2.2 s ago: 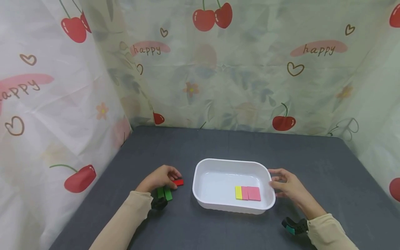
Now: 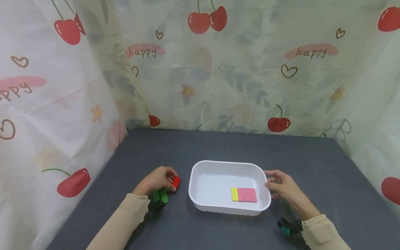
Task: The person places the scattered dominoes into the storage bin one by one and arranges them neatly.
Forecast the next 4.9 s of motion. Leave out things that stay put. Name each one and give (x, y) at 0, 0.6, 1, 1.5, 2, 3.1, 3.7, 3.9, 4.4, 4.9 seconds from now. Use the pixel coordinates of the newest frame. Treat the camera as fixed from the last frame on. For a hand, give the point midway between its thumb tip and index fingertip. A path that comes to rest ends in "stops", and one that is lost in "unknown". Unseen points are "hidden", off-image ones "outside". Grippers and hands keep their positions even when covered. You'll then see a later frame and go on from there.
red domino: (176, 183) (177, 173) (186, 168) (203, 169) (216, 177) (225, 188) (226, 191) stops
left hand: (178, 182) (179, 173) (188, 167) (204, 168) (216, 175) (224, 186) (225, 190) stops

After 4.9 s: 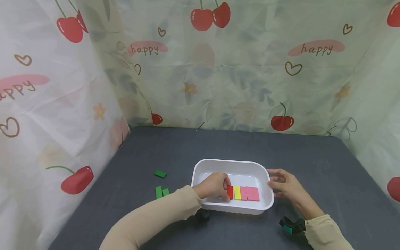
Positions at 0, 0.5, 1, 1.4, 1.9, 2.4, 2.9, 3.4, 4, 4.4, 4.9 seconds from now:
left hand: (228, 191) (228, 191) (228, 191) (228, 191) (229, 191) (229, 191) (229, 188) (226, 180) (213, 168) (194, 156) (171, 156)

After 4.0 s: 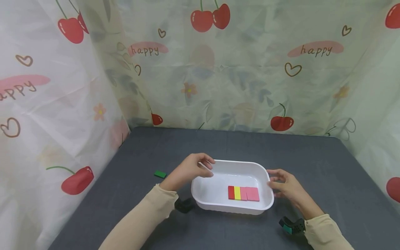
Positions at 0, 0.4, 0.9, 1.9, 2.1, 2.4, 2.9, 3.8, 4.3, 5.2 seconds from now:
dark green domino: (161, 174) (161, 174) (161, 174) (160, 174) (160, 174) (161, 174) (162, 173) (161, 173) (166, 170) (193, 168)
left hand: (213, 168) (194, 156) (171, 157) (160, 170) (161, 172) (162, 173) (163, 173) (162, 174) (168, 170) (194, 168)

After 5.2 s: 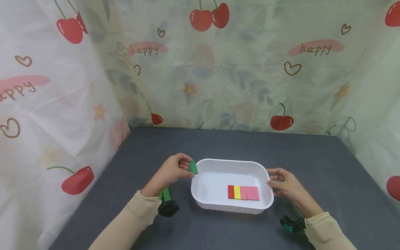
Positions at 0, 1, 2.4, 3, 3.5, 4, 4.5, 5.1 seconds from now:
dark green domino: (193, 167) (221, 184) (223, 191) stops
left hand: (193, 167) (220, 183) (221, 190) (222, 190) (223, 190) (223, 190) (223, 184) (210, 166)

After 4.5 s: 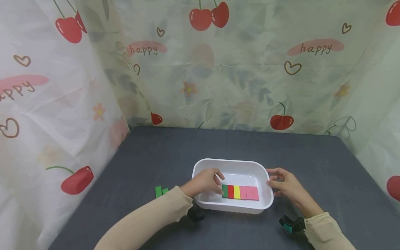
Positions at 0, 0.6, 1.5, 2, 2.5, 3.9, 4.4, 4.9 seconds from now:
light green domino: (159, 192) (159, 192) (159, 192) (159, 192) (159, 192) (159, 187) (171, 179) (188, 177)
left hand: (222, 184) (210, 165) (166, 171) (161, 183) (161, 189) (162, 187) (173, 177) (190, 176)

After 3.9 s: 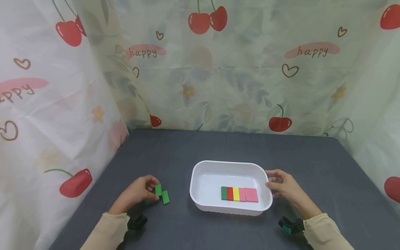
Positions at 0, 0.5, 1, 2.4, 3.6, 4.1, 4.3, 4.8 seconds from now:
light green domino: (158, 190) (170, 180) (188, 179) (216, 187) (217, 193) stops
left hand: (161, 189) (173, 179) (189, 178) (215, 186) (215, 191) stops

